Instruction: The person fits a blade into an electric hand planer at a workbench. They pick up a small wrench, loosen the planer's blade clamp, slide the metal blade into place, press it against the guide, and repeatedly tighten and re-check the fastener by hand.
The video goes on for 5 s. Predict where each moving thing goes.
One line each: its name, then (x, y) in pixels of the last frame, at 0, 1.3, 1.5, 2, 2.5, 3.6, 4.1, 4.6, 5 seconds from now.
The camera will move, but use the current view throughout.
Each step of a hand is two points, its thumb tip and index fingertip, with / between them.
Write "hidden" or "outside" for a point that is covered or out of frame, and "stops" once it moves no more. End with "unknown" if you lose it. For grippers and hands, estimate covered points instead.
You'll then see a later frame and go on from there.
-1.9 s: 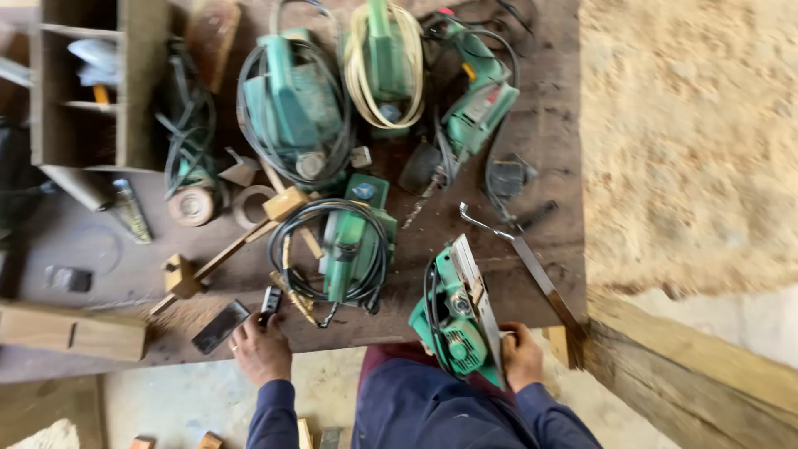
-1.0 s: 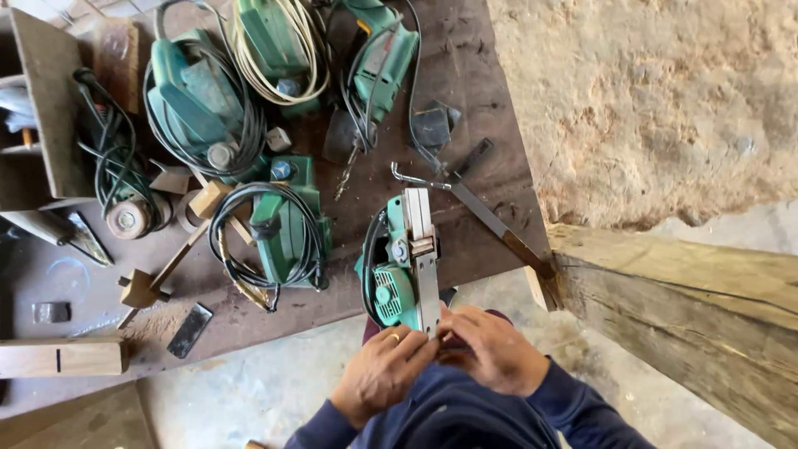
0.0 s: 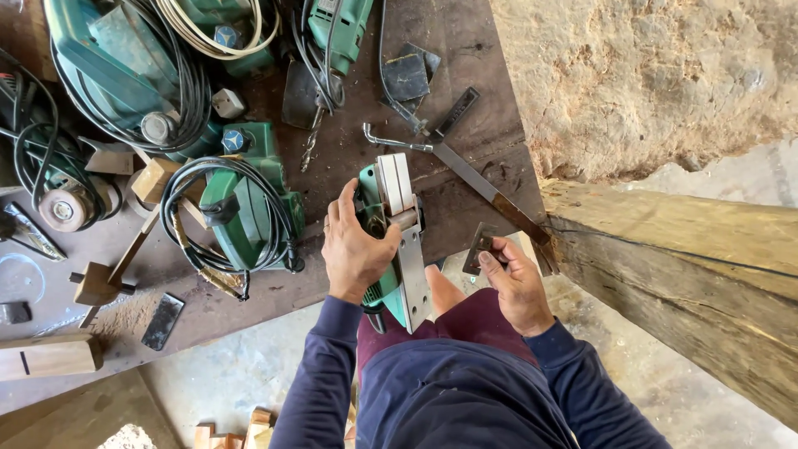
green electric planer with silver sole plate: (394, 247) (401, 243) (403, 241) (407, 239) (405, 238) (402, 233) stops
small metal planer blade with clamp plate: (481, 249) (470, 224) (470, 224) (465, 231) (441, 214) (420, 218) (412, 220) (405, 221) (405, 222)
left hand: (392, 222)/(350, 179) (419, 240)/(400, 225) (418, 238)/(400, 221) (419, 236)/(394, 220) (417, 236)/(396, 223) (410, 234)/(395, 224) (411, 234)/(395, 227) (410, 236)/(397, 229) (415, 231)/(396, 223)
right hand: (484, 257)/(478, 247) (471, 232)/(465, 222) (471, 233)/(465, 223) (465, 242)/(459, 232) (445, 222)/(442, 213) (442, 228)/(426, 212) (444, 224)/(430, 208) (424, 220)/(418, 213) (425, 222)/(420, 217)

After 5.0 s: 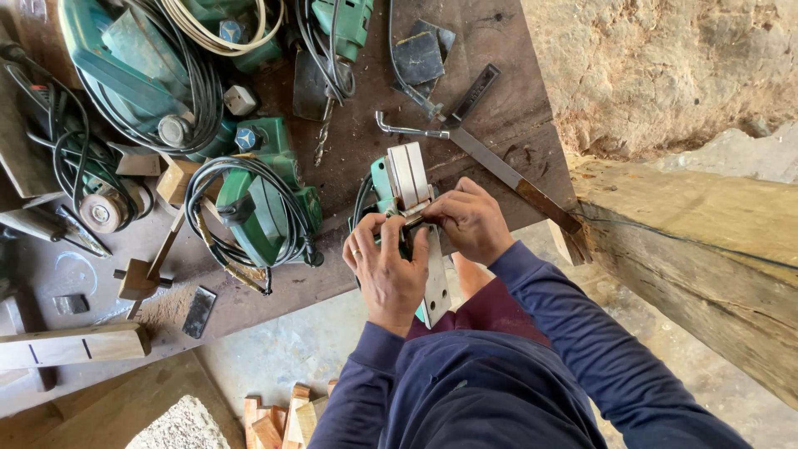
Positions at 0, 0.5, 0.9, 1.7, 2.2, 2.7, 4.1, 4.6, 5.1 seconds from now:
small metal planer blade with clamp plate: (414, 220) (417, 212) (412, 203) (407, 201) (408, 200) (403, 200) hidden hidden hidden
left hand: (422, 232)/(401, 225) (410, 218)/(402, 219) (403, 205)/(392, 208) (392, 203)/(357, 174) (390, 201)/(358, 176) (387, 201)/(354, 175) stops
right hand: (436, 218)/(429, 214) (438, 210)/(434, 204) (431, 198)/(430, 185) (420, 189)/(420, 182) (423, 196)/(422, 185) (415, 192)/(422, 186) (404, 192)/(409, 188) (415, 192)/(409, 185) (417, 190)/(411, 184)

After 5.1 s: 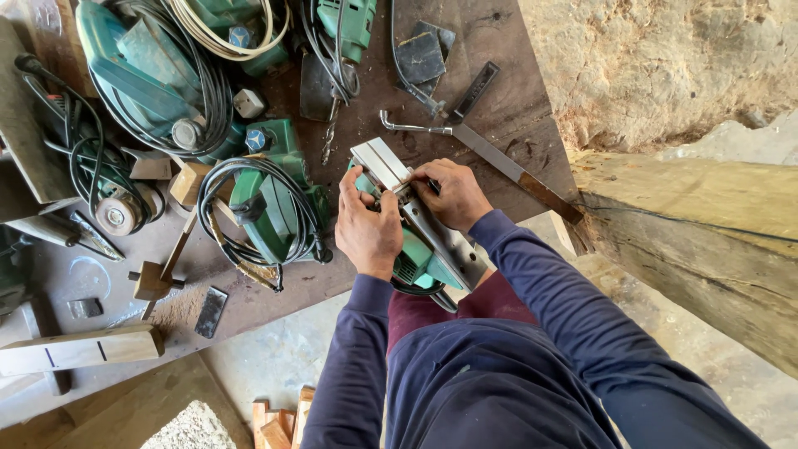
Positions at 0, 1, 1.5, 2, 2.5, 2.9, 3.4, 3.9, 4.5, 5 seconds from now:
green electric planer with silver sole plate: (411, 223) (411, 222) (414, 224) (413, 226) (416, 231) (426, 236) (405, 225) (394, 234) (413, 231) (407, 224)
left hand: (387, 195)/(359, 171) (386, 194)/(360, 170) (379, 194)/(359, 170) (377, 197)/(358, 171) (378, 202)/(360, 178) (382, 193)/(360, 159) (377, 183)/(369, 172) (353, 198)/(344, 200) (392, 202)/(386, 197) (388, 194)/(395, 191)
right hand: (419, 184)/(414, 178) (425, 180)/(425, 174) (404, 199)/(407, 189) (401, 197)/(410, 190) (456, 182)/(456, 171) (465, 195)/(470, 182) (419, 190)/(410, 181) (391, 199)/(391, 192) (414, 195)/(419, 179) (423, 186)/(435, 168)

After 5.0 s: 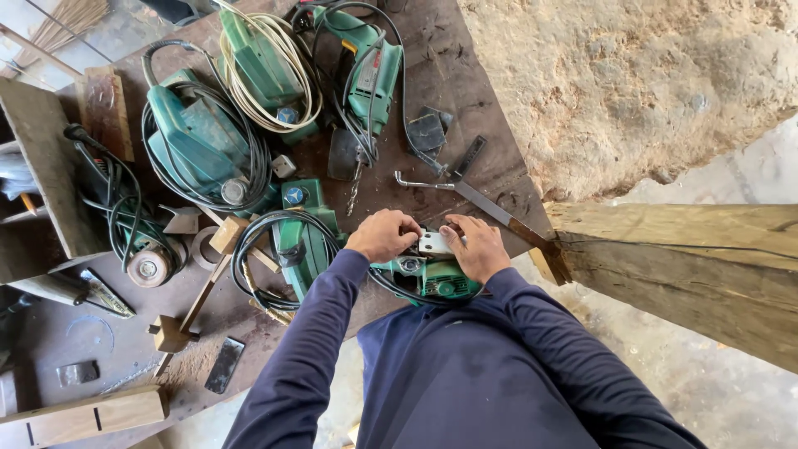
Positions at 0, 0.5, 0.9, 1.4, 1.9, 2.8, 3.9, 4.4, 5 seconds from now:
metal try square with black handle: (481, 202) (481, 202) (481, 202) (477, 198) (482, 197) (469, 204) (470, 204) (472, 199) (466, 183)
right hand: (445, 231)/(449, 218) (440, 226)/(447, 213) (441, 226)/(449, 212) (475, 210)/(485, 190) (479, 206)/(495, 192) (476, 214)/(483, 205) (474, 213)/(481, 205) (473, 210)/(483, 201) (435, 204)/(436, 190)

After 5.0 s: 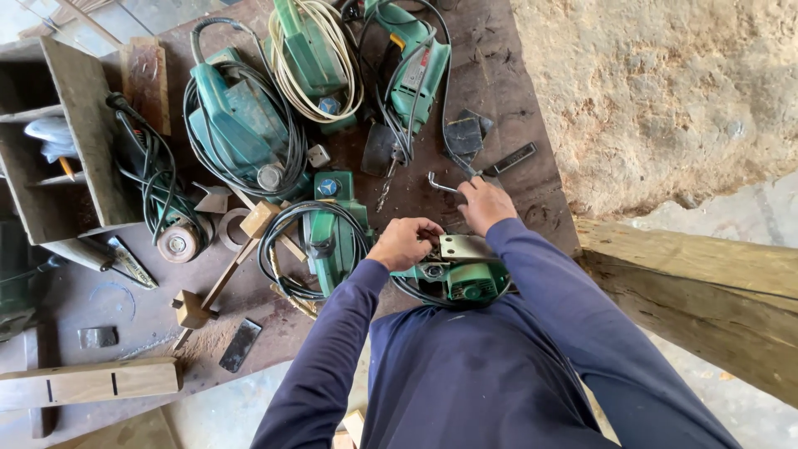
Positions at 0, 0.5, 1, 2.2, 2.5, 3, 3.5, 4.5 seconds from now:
small chrome L-shaped socket wrench: (449, 188) (455, 194) (464, 200) (444, 226) (443, 225) (446, 220) (448, 224) (430, 245)
left hand: (431, 242)/(438, 234) (422, 237)/(433, 220) (415, 290)/(428, 227) (417, 287)/(418, 234) (417, 287)/(418, 233) (420, 289)/(422, 229) (420, 290)/(423, 228) (416, 289)/(429, 228)
right hand: (461, 207)/(464, 192) (466, 207)/(471, 203) (473, 207)/(473, 209) (451, 226)/(448, 218) (450, 227)/(448, 220) (452, 222)/(451, 215) (453, 225)/(451, 218) (440, 249)/(435, 238)

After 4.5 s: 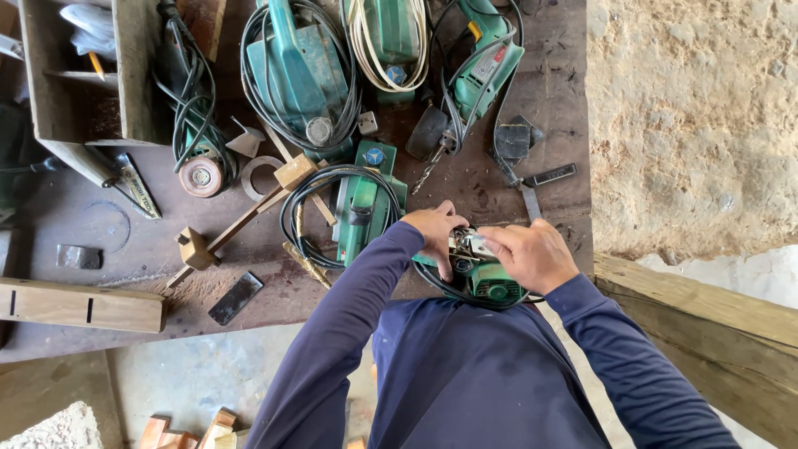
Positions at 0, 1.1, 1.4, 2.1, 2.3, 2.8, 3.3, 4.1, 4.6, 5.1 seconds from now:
green electric planer with silver sole plate: (479, 262) (480, 262) (478, 261) (471, 260) (472, 261) (472, 261) (471, 258) (464, 260) (462, 258) (469, 257)
small chrome L-shaped socket wrench: (479, 239) (512, 217) (512, 223) (505, 213) stops
metal try square with black handle: (532, 205) (532, 205) (532, 205) (532, 205) (532, 205) (530, 217) (528, 209) (494, 232) stops
left hand: (442, 281)/(465, 225) (446, 280)/(462, 221) (442, 282)/(468, 225) (433, 276)/(461, 224) (434, 276)/(462, 221) (434, 275)/(462, 223) (435, 274)/(457, 218) (432, 272)/(447, 218) (433, 270)/(446, 215) (453, 248)/(453, 219)
right hand: (486, 245)/(481, 235) (516, 224)/(519, 220) (507, 230)/(508, 215) (498, 217)/(496, 204) (499, 219)/(497, 208) (523, 224)/(537, 217) (528, 210)/(530, 201) (486, 231)/(487, 222) stops

